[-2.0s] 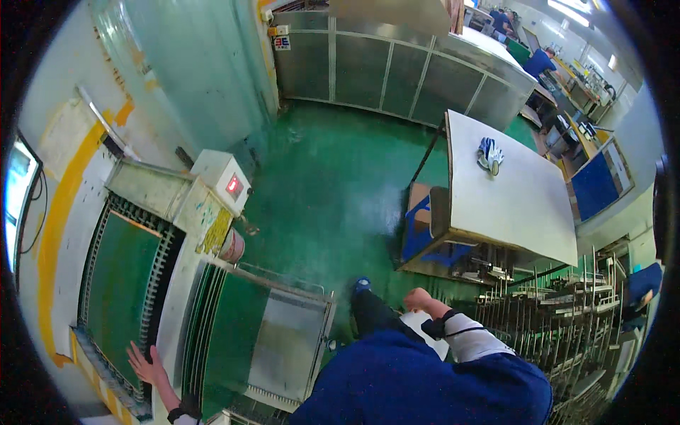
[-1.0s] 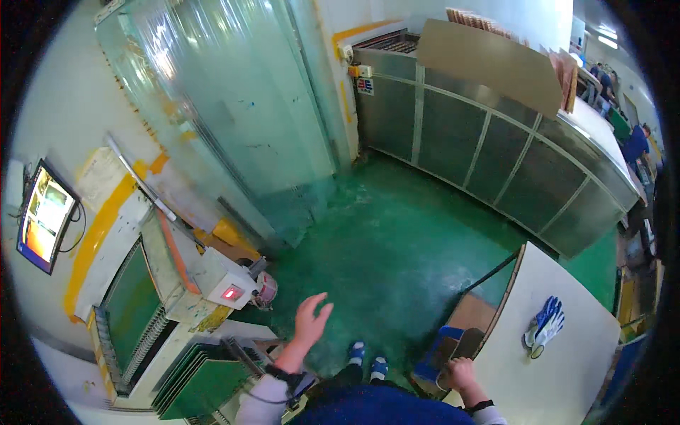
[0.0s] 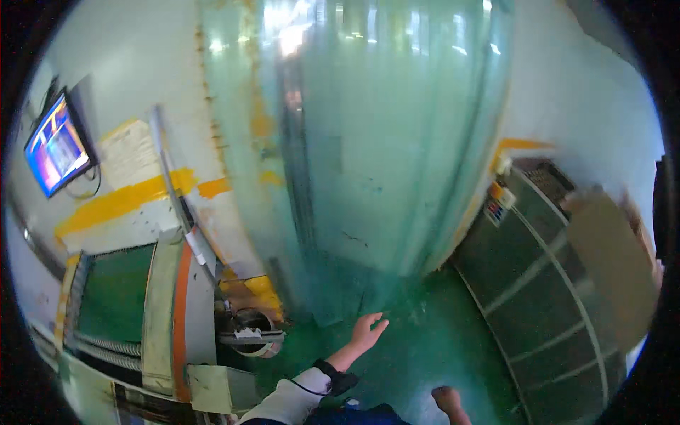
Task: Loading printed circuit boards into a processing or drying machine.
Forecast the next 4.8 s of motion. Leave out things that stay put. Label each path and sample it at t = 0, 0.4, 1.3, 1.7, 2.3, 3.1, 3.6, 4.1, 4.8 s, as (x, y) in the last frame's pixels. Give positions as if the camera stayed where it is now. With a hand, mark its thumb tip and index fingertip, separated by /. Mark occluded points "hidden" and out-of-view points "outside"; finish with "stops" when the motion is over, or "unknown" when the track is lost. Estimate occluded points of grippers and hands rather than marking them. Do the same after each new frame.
clear plastic strip curtain: (361, 154) (361, 154) (348, 140) (356, 146) (353, 154) (323, 157) stops
left hand: (387, 322)/(381, 314) (333, 303)/(325, 299) (328, 320)/(319, 322) (321, 408)/(316, 408) outside outside outside outside outside
right hand: (436, 394)/(434, 396) (395, 254)/(394, 254) (366, 263)/(363, 264) (378, 278)/(373, 277) (369, 314)/(367, 313) (337, 381)/(342, 381) outside (153, 422)/(142, 413) outside/(137, 417)

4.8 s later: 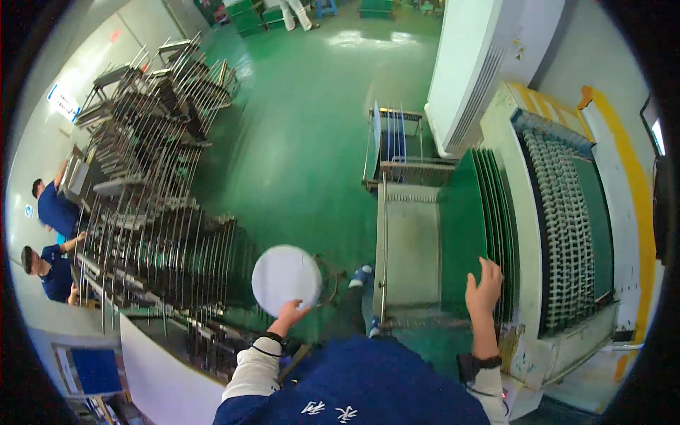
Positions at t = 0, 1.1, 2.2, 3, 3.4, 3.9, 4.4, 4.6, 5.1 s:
green circuit board: (462, 232) (486, 226) (562, 219) (567, 206) (569, 207) (560, 195) stops
left hand: (310, 308)/(301, 302) (311, 283)/(307, 288) (336, 206)/(335, 220) (343, 190)/(338, 205) (323, 203)/(321, 218) (327, 221)/(332, 218) (327, 226)/(334, 217) (328, 226)/(333, 216) (329, 229)/(329, 219)
right hand: (475, 277)/(486, 262) (513, 242)/(522, 243) (531, 246)/(533, 247) (532, 223)/(525, 223) (536, 221)/(527, 215) (523, 222)/(516, 218) (475, 241)/(492, 235) (476, 244)/(495, 239) (490, 245)/(505, 240)

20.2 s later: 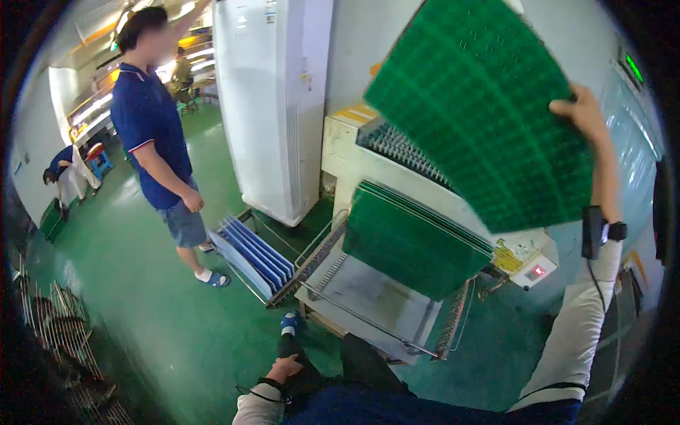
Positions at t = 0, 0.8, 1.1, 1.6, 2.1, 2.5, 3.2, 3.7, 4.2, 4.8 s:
green circuit board: (489, 115) (447, 161) (448, 156) (449, 147) stops
green circuit board: (409, 246) (409, 246) (409, 246) (409, 246) (409, 246) (409, 246) (409, 246) (404, 241) (395, 241) (395, 243)
right hand: (557, 105)/(561, 87) (444, 187)/(448, 177) (436, 179)/(447, 171) (441, 168)/(451, 161) (445, 174)/(453, 168) (445, 175)/(454, 168) (423, 230)/(429, 214) (419, 243)/(426, 223) (422, 235)/(426, 229) (418, 237)/(426, 228)

